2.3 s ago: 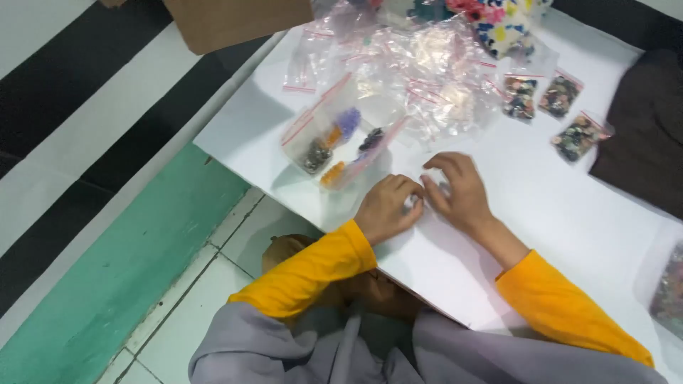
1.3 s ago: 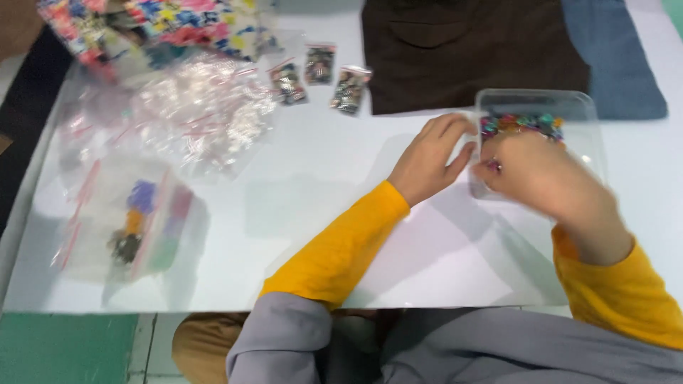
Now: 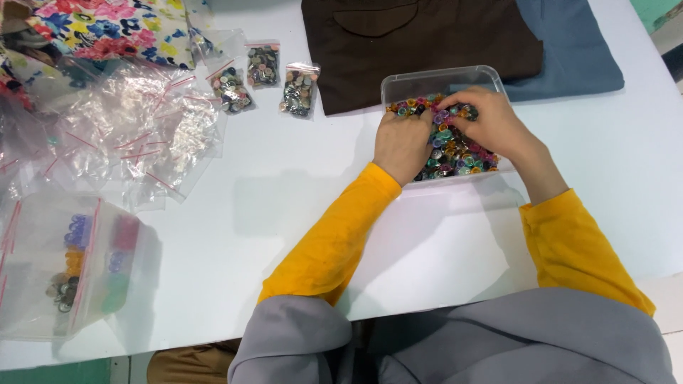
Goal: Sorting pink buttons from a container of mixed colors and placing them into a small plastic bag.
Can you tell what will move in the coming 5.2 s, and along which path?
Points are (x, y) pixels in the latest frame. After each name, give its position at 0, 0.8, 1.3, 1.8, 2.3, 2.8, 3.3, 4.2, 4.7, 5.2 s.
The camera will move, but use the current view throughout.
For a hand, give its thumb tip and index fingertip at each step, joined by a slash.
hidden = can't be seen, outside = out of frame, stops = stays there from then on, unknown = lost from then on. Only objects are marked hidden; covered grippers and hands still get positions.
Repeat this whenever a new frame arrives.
left hand: (423, 143)/(425, 124) (430, 155)/(428, 123) (430, 123)/(435, 115) (437, 136)/(437, 115) (427, 152)/(425, 140) (427, 153)/(427, 136) (428, 145)/(428, 135) (310, 176)/(309, 171) (323, 189)/(320, 184) (319, 190)/(319, 178)
right hand: (451, 119)/(439, 103) (434, 170)/(431, 119) (447, 126)/(441, 111) (460, 110)/(454, 97) (439, 151)/(441, 141) (446, 143)/(442, 145) (434, 148)/(441, 140) (338, 199)/(331, 193) (338, 181)/(344, 174) (340, 185)/(335, 174)

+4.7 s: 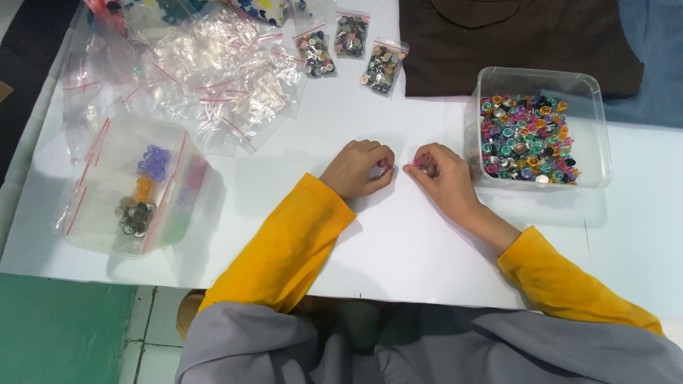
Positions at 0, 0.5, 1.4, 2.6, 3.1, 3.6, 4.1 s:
left hand: (392, 172)/(390, 166) (386, 172)/(389, 160) (383, 170)/(384, 158) (486, 141)/(502, 129) (494, 118)/(500, 119) (505, 118)/(510, 120) (512, 114)/(519, 106)
right hand: (409, 167)/(418, 161) (411, 171)/(408, 159) (409, 170)/(406, 158) (538, 109)/(525, 100) (515, 135)/(514, 106) (539, 119)/(526, 103) (538, 116)/(528, 104)

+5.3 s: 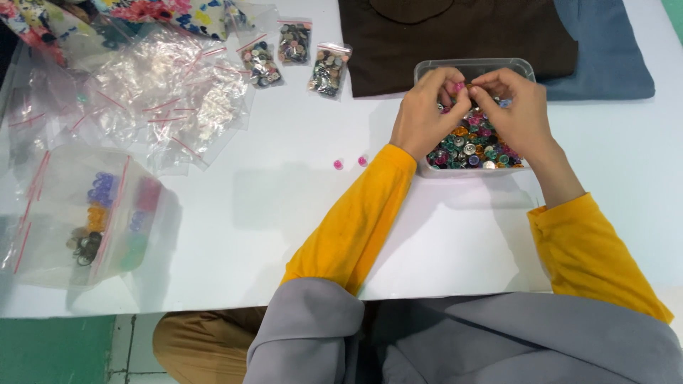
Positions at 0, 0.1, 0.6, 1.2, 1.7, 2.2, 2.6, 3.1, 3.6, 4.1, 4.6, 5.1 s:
pink button: (459, 87) (450, 88) (287, 148) (291, 174) (286, 173) stops
left hand: (465, 94)/(461, 87) (454, 91)/(453, 81) (288, 152)/(286, 144) (293, 185)/(297, 170) (287, 179)/(290, 166) (284, 176)/(286, 164) (287, 179)/(287, 165) (289, 171)/(288, 149) (440, 146)/(454, 103) (436, 110)/(441, 112) (439, 117)/(444, 120) (468, 101)/(462, 95)
right hand: (472, 90)/(472, 86) (471, 89)/(471, 83) (353, 179)/(349, 176) (312, 175)/(314, 167) (312, 176)/(316, 168) (311, 174)/(312, 167) (333, 173)/(329, 151) (340, 174)/(340, 159) (464, 80)/(438, 76) (470, 114)/(458, 110) (464, 123)/(461, 113) (474, 102)/(478, 97)

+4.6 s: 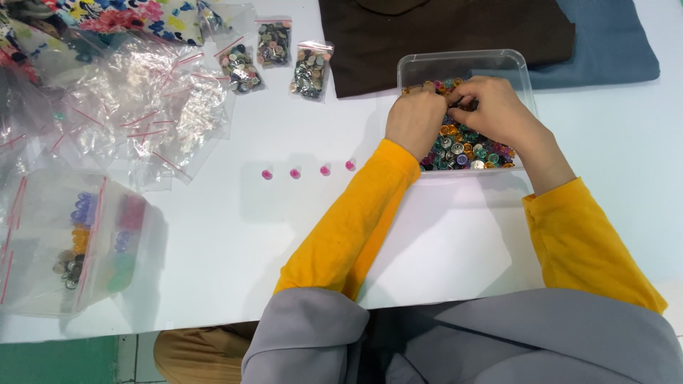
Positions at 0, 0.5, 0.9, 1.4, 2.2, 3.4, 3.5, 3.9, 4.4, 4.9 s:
pink button: hidden (447, 85) (430, 108) (291, 148) (325, 183) (330, 174) stops
pink button: hidden (458, 88) (462, 83) (492, 78) (356, 182) (366, 163) stops
left hand: (426, 108)/(430, 111) (451, 92)/(443, 87) (433, 118)/(433, 110) (294, 151)/(291, 147) (323, 193)/(325, 178) (332, 182)/(331, 163) (332, 182)/(331, 164) (334, 183)/(332, 161) (336, 187)/(331, 157) (455, 149)/(468, 119)
right hand: (450, 114)/(447, 104) (459, 92)/(463, 86) (466, 85)/(458, 79) (496, 85)/(489, 80) (358, 190)/(350, 172) (356, 169)/(353, 158) (358, 169)/(356, 159) (358, 170)/(357, 159) (352, 176)/(350, 154) (489, 116)/(484, 108)

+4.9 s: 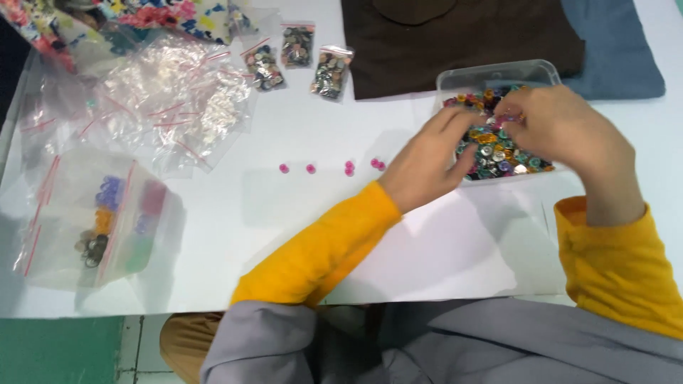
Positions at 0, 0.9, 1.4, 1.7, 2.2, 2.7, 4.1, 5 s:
pink button: hidden hidden hidden hidden hidden (388, 113) hidden (289, 177)
pink button: hidden hidden hidden hidden hidden (471, 113) (313, 181) (323, 172)
left hand: (472, 148)/(487, 120) (480, 139)/(491, 120) (480, 130)/(482, 133) (486, 132)/(492, 122) (503, 120)/(502, 112) (379, 121)/(391, 115) (286, 184)/(280, 166) (298, 181)/(293, 166)
right hand: (505, 120)/(499, 113) (534, 128)/(519, 135) (519, 120)/(517, 127) (510, 123)/(508, 111) (514, 133)/(517, 141) (470, 116)/(466, 113) (310, 184)/(314, 163) (323, 177)/(322, 165)

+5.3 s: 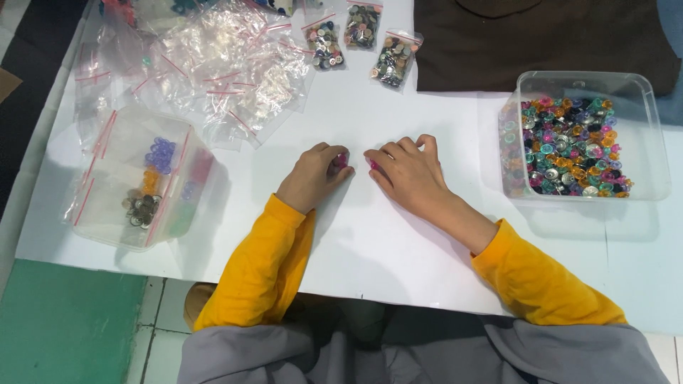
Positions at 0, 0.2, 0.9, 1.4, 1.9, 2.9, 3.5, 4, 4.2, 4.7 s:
pink button: (338, 163) (342, 166) (347, 168) stops
pink button: hidden hidden hidden hidden hidden (558, 90) (564, 106) (560, 109) (554, 104) (337, 130)
pink button: hidden hidden hidden hidden hidden hidden hidden (560, 107) (560, 105) (371, 142)
left hand: (348, 169)/(344, 153) (349, 171)/(343, 152) (395, 158)/(392, 135) (533, 135)/(533, 127) (550, 136)/(542, 126) (557, 111)/(562, 95) (558, 117)/(579, 97) (567, 116)/(580, 99) (556, 112)/(563, 93) (341, 137)/(337, 125)
right hand: (372, 170)/(370, 157) (372, 170)/(370, 156) (506, 132)/(506, 102) (546, 142)/(552, 134) (568, 124)/(561, 124) (575, 122)/(572, 113) (560, 121)/(555, 109) (560, 120)/(568, 109) (555, 113)/(566, 108) (373, 149)/(371, 138)

